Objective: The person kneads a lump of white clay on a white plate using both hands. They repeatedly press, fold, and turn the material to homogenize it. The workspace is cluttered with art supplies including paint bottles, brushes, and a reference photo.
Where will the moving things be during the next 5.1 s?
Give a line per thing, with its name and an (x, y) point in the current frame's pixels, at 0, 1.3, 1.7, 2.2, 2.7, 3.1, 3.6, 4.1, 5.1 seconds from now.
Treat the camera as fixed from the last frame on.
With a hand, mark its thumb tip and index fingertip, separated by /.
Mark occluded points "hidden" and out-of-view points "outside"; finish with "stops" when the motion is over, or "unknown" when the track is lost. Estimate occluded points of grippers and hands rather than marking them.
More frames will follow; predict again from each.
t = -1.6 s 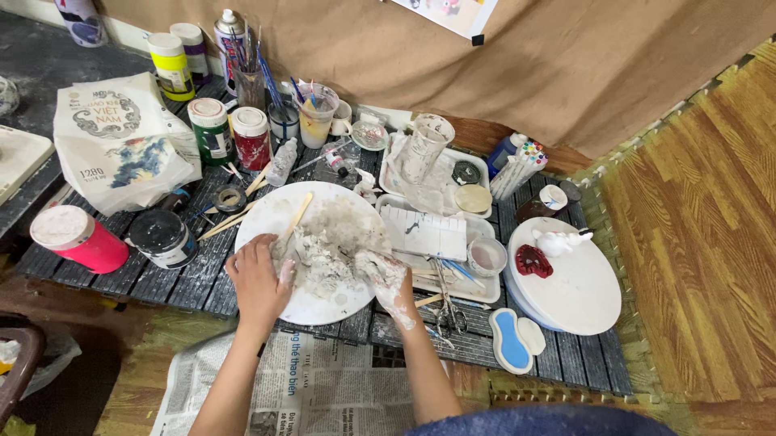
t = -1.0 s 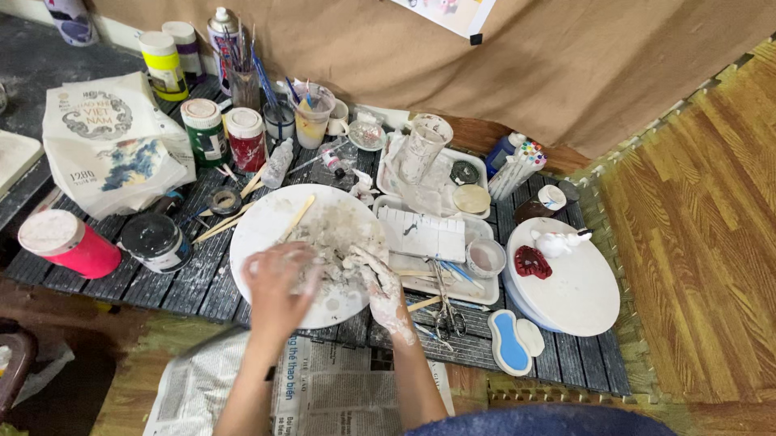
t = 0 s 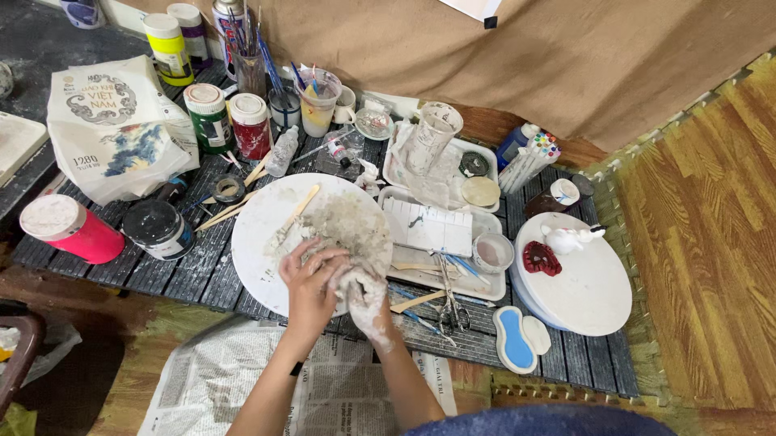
left hand: (338, 271)/(346, 260) (327, 269)/(323, 254) (327, 271)/(321, 258) (332, 275)/(323, 260) (336, 283)/(338, 267) (337, 282)/(332, 273) (337, 282)/(330, 274) (332, 275)/(333, 258) (332, 280)/(331, 271)
right hand: (354, 285)/(345, 275) (348, 268)/(346, 248) (350, 267)/(356, 257) (342, 274)/(341, 260) (345, 277)/(351, 261) (346, 278)/(347, 267) (350, 280)/(346, 267) (354, 268)/(356, 257) (345, 281)/(348, 266)

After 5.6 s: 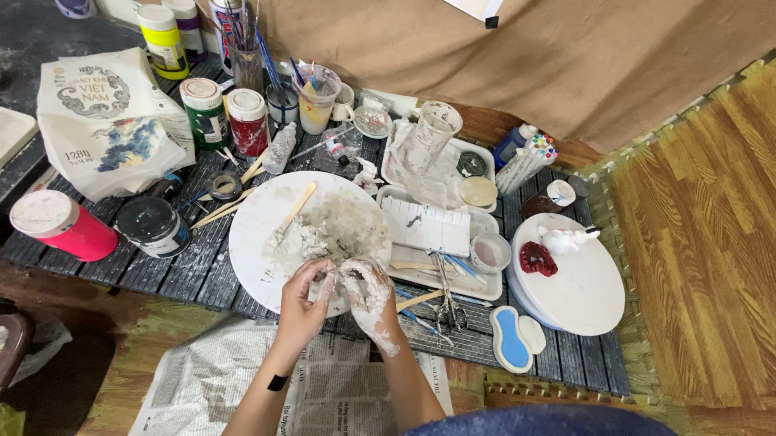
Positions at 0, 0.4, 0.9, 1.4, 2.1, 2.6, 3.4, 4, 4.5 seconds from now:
lump of white clay: (337, 270) (339, 273) (335, 262) (335, 264) (332, 264) (332, 262) (319, 253) (318, 245) (318, 245)
left hand: (332, 278)/(332, 262) (333, 281)/(334, 269) (324, 280)/(318, 257) (331, 280)/(327, 261) (327, 279)/(324, 263) (328, 282)/(324, 267) (317, 265)/(308, 242) (307, 276)/(301, 253) (299, 281)/(277, 249)
right hand: (349, 282)/(348, 265) (350, 280)/(349, 266) (352, 272)/(352, 255) (340, 274)/(343, 259) (342, 277)/(342, 264) (340, 276)/(341, 265) (330, 265)/(332, 237) (343, 257)/(339, 239) (344, 273)/(346, 241)

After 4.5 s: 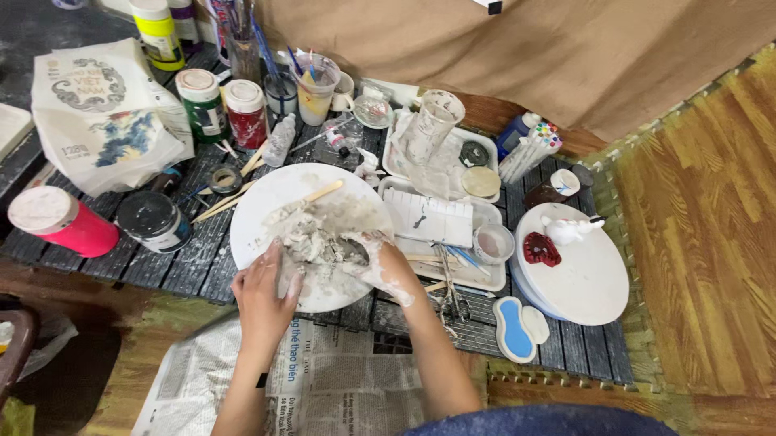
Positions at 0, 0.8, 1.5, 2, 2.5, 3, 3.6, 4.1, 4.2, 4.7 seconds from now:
lump of white clay: (316, 240) (304, 234) (308, 236) (312, 232) (308, 229) (310, 227) (312, 228) (308, 228) stops
left hand: (298, 276)/(275, 245) (292, 266)/(267, 235) (296, 270)/(271, 243) (308, 270)/(312, 260) (308, 262)/(308, 256) (310, 257)/(303, 254) (311, 265)/(304, 259) (300, 270)/(298, 265) (317, 272)/(311, 265) (329, 269)/(325, 262)

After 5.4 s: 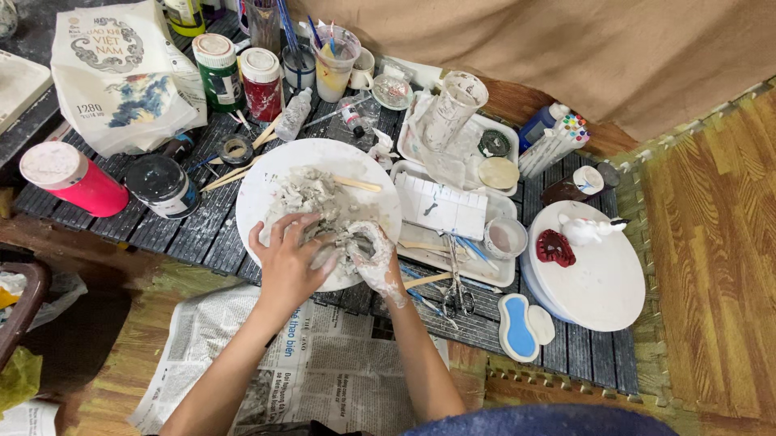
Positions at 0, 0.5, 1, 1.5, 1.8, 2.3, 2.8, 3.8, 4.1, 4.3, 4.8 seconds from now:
left hand: (332, 253)/(326, 247) (320, 247)/(316, 234) (320, 247)/(312, 227) (345, 257)/(340, 240) (349, 249)/(342, 237) (334, 247)/(330, 229) (332, 252)/(344, 230) (346, 241)/(346, 224) (349, 239)/(347, 224) (343, 239)/(339, 223) (321, 246)/(312, 232)

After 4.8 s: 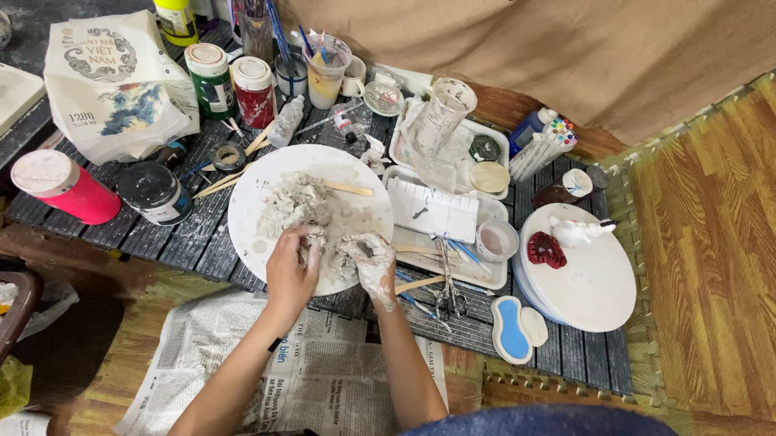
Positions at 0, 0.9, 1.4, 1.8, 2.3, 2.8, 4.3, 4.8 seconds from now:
left hand: (317, 244)/(308, 231) (315, 254)/(307, 240) (316, 255)/(308, 240) (315, 256)/(307, 241) (324, 252)/(317, 234) (327, 249)/(324, 240) (327, 247)/(328, 236) (299, 249)/(296, 232)

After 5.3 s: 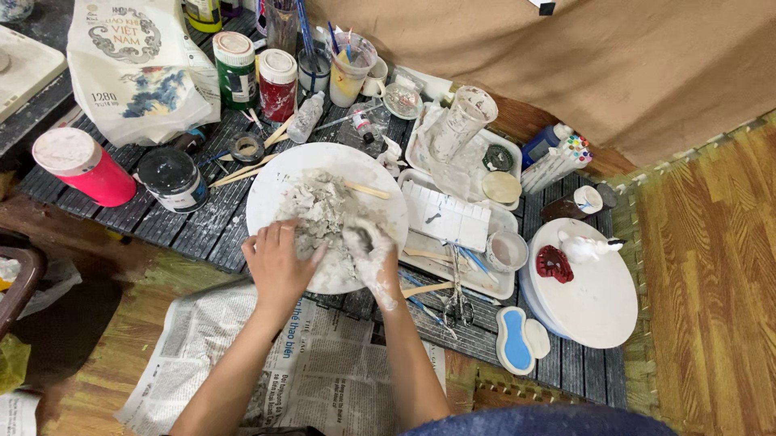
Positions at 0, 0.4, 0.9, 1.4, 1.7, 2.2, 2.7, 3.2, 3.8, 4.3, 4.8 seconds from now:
left hand: (324, 242)/(296, 223) (319, 233)/(303, 217) (309, 246)/(298, 223) (309, 248)/(302, 233) (308, 247)/(302, 235) (304, 246)/(295, 225) (305, 250)/(307, 236) (333, 259)/(330, 240) (330, 254)/(331, 241) (327, 253)/(326, 238) (322, 250)/(318, 236)
right hand: (350, 239)/(356, 223) (333, 230)/(346, 205) (342, 228)/(347, 206) (326, 244)/(335, 221) (330, 247)/(337, 223) (332, 248)/(336, 226) (334, 249)/(336, 224) (350, 256)/(347, 234) (353, 257)/(345, 237) (349, 252)/(342, 238) (356, 244)/(357, 233)

